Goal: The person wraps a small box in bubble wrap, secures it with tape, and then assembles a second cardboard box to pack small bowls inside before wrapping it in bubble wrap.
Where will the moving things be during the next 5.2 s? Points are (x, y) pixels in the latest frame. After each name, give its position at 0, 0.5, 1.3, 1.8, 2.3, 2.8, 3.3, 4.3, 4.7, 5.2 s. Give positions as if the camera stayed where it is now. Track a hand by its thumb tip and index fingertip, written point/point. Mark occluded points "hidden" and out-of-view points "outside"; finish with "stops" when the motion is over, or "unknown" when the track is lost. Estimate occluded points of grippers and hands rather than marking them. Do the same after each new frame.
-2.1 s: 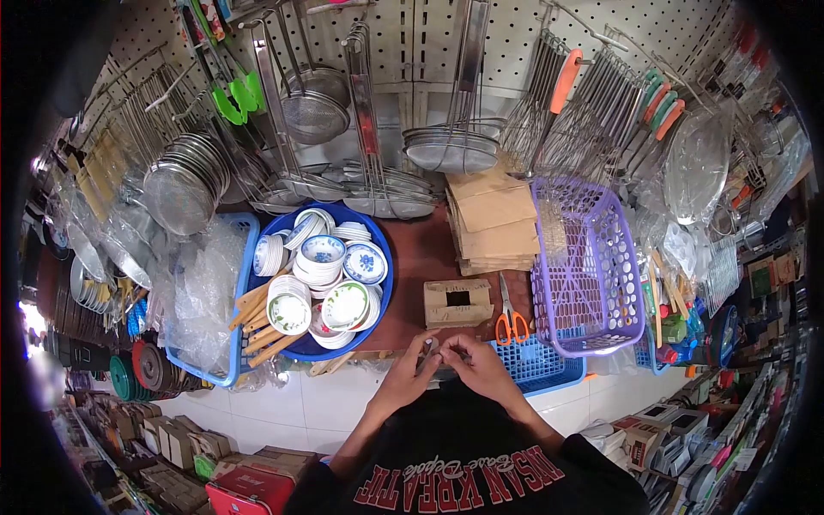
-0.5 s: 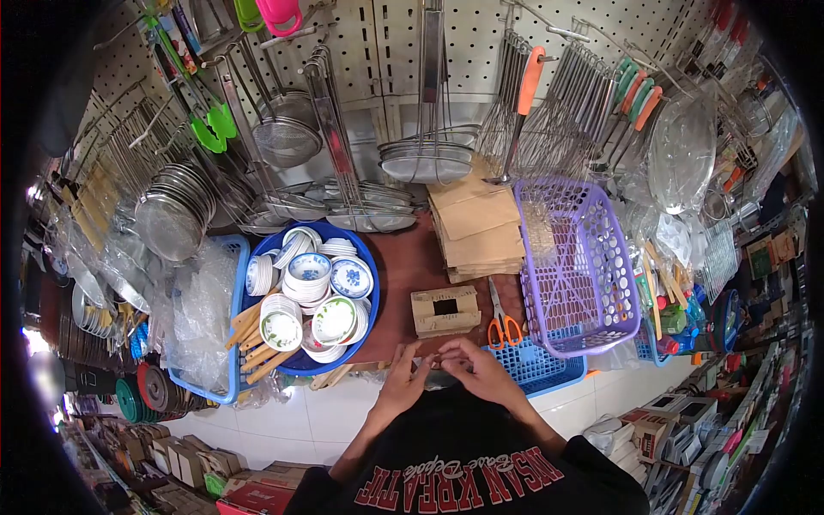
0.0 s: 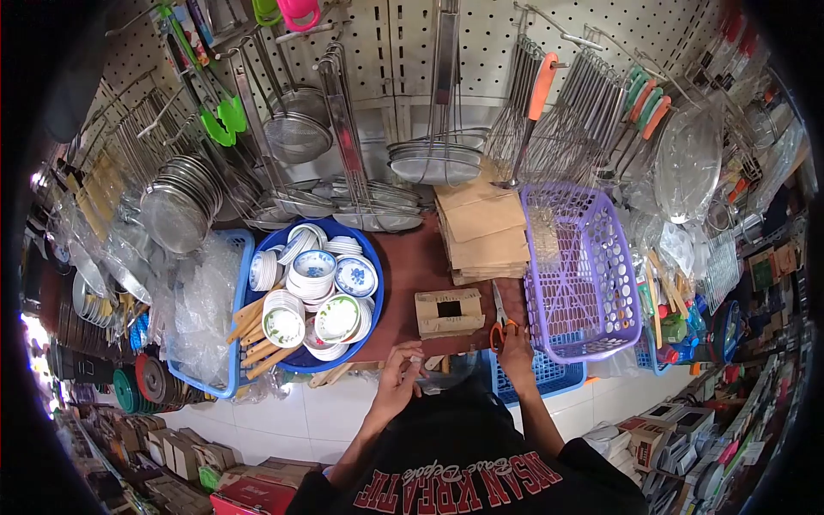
orange-handled scissors: (502, 321) (508, 342) (462, 367) (461, 370) (470, 360) (505, 343) (499, 327) (508, 338) stops
thin roll of clear tape: (412, 366) (404, 359) (399, 358) (404, 363) (399, 355) (385, 337) (383, 328) stops
left hand: (418, 363)/(423, 354) (401, 344)/(405, 343) (395, 340)/(400, 340) (404, 347)/(408, 347) (402, 349)/(395, 326) (423, 362)/(404, 326) (421, 358)/(407, 323) (447, 374)/(420, 326) (452, 377)/(429, 329) (436, 351)/(421, 316)
right hand: (499, 341)/(509, 325) (501, 370)/(509, 339) (475, 382)/(467, 350) (467, 383)/(460, 352) (480, 372)/(476, 347) (501, 361)/(509, 343) (500, 344)/(503, 329) (454, 362)/(450, 354) (454, 364)/(453, 360) (470, 358)/(472, 355)

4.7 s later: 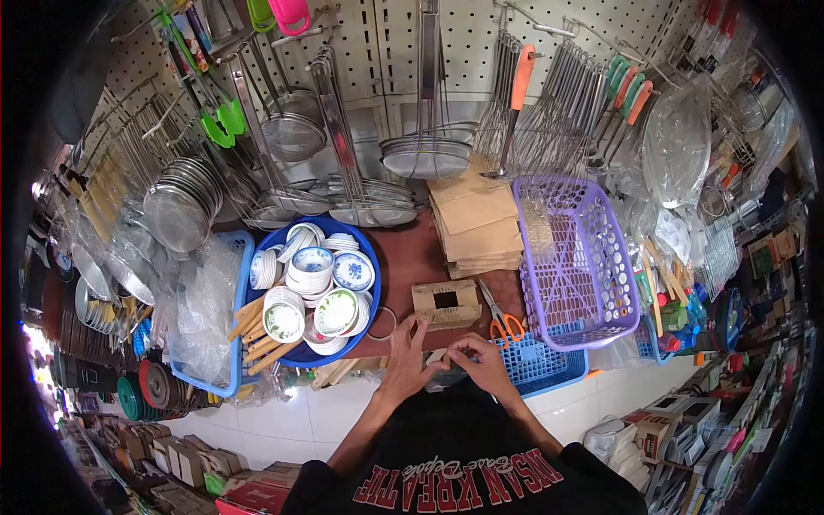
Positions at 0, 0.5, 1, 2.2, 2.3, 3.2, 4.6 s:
left hand: (450, 365)/(425, 318) (433, 341)/(417, 306) (422, 313)/(420, 295) (424, 322)/(424, 307) (425, 321)/(425, 305) (452, 323)/(452, 310) (452, 320)/(455, 306)
right hand: (452, 353)/(450, 349) (467, 346)/(469, 343) (474, 347)/(473, 344) (459, 299)/(461, 293) (459, 299)/(461, 292) (456, 296)/(462, 287) (454, 291)/(458, 278)

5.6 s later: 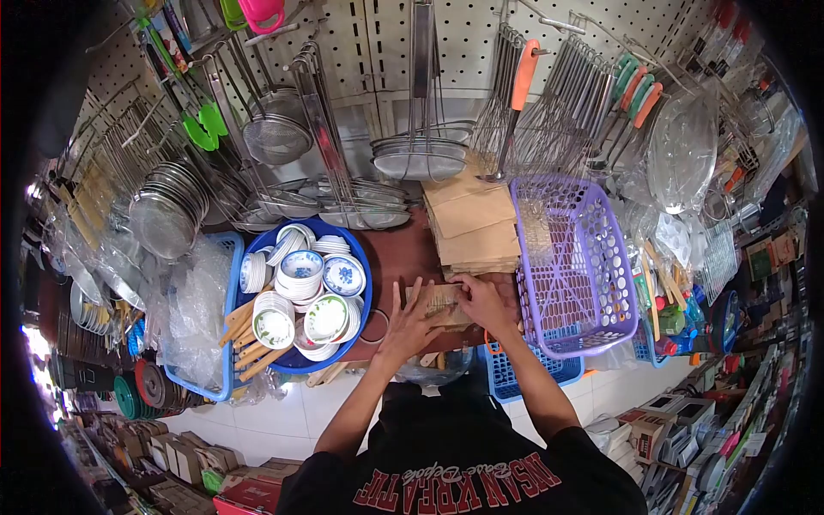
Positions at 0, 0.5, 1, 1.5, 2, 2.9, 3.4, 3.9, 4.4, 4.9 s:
small cardboard box: (439, 305) (445, 319) (440, 350) (438, 350) (435, 316) stops
left hand: (441, 329)/(449, 309) (435, 332)/(443, 308) (410, 324)/(433, 328) (408, 323)/(437, 330) (397, 333)/(413, 332) (433, 348)/(427, 304) (431, 346)/(420, 304) (426, 346)/(410, 303) stops
right hand: (457, 292)/(453, 280) (474, 288)/(471, 274) (480, 339)/(452, 305) (467, 358)/(450, 305) (445, 340)/(457, 292) (471, 324)/(470, 296) (430, 341)/(450, 298) (447, 348)/(454, 298) stops

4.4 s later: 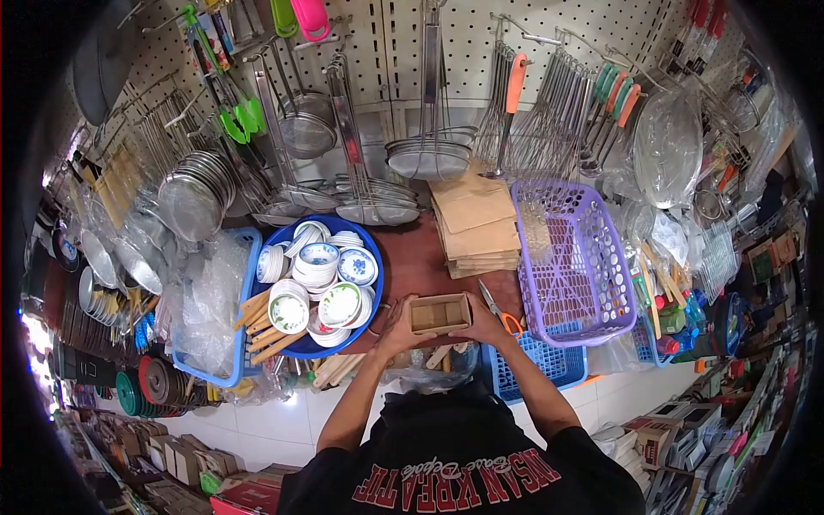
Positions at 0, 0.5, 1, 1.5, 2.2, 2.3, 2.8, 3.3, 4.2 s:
left hand: (432, 335)/(417, 296) (432, 336)/(414, 294) (435, 342)/(420, 300) (383, 324)/(382, 315) (344, 310)/(322, 281) (343, 311)/(322, 280) (343, 311)/(324, 283) (341, 302)/(318, 277) (338, 297)/(313, 272)
right hand: (450, 337)/(460, 292) (451, 336)/(464, 291) (456, 343)/(471, 282) (427, 299)/(429, 288) (323, 273)/(318, 262) (323, 272)/(319, 262) (325, 270)/(321, 260) (327, 261)/(325, 251) (322, 264)/(321, 255)

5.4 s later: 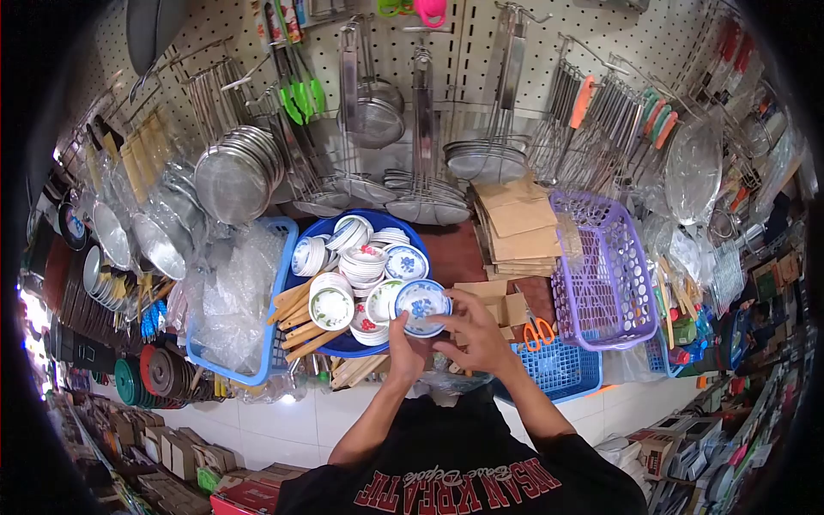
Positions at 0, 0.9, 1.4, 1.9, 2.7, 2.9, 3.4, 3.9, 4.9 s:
stack of small patterned bowls: (422, 308) (503, 338) (531, 337) (524, 337) (523, 340) (525, 339) (532, 335) (560, 332) (530, 323)
left hand: (400, 310)/(424, 299) (470, 331)/(478, 319) (440, 310)/(479, 302) (480, 331)/(493, 327) (488, 328)/(511, 325) (484, 326)/(511, 324) (477, 324)/(508, 322) (441, 305)/(476, 299) (471, 312)/(501, 309)
right hand: (438, 342)/(435, 314) (509, 334)/(517, 321) (528, 331)/(530, 320) (534, 327)/(536, 312) (534, 329)/(539, 317) (535, 329)/(537, 321) (551, 320)/(554, 312) (558, 324)/(558, 315) (556, 309)/(547, 301)

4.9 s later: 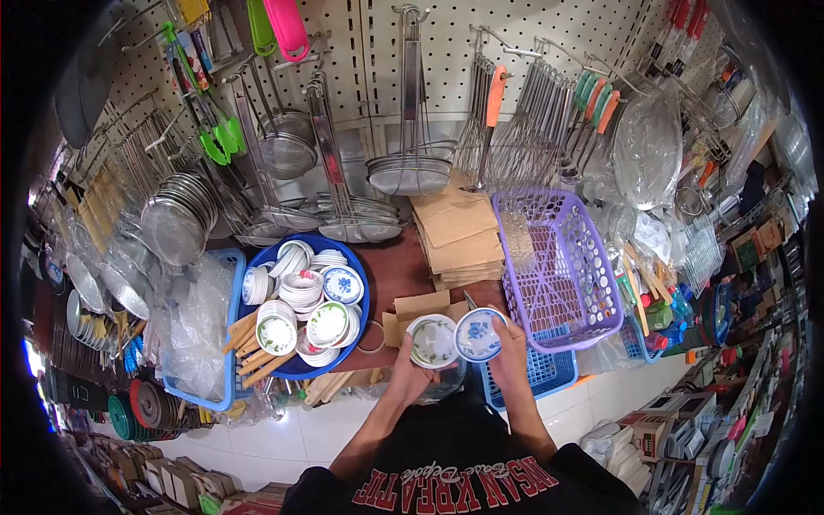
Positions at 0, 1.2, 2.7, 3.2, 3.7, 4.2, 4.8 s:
stack of small patterned bowls: (461, 337) (439, 339) (450, 357) stops
left hand: (403, 330)/(436, 323) (401, 333)/(426, 324) (435, 352)/(449, 352) stops
right hand: (492, 320)/(483, 311) (460, 337)/(459, 323) (448, 341)/(451, 329) stops

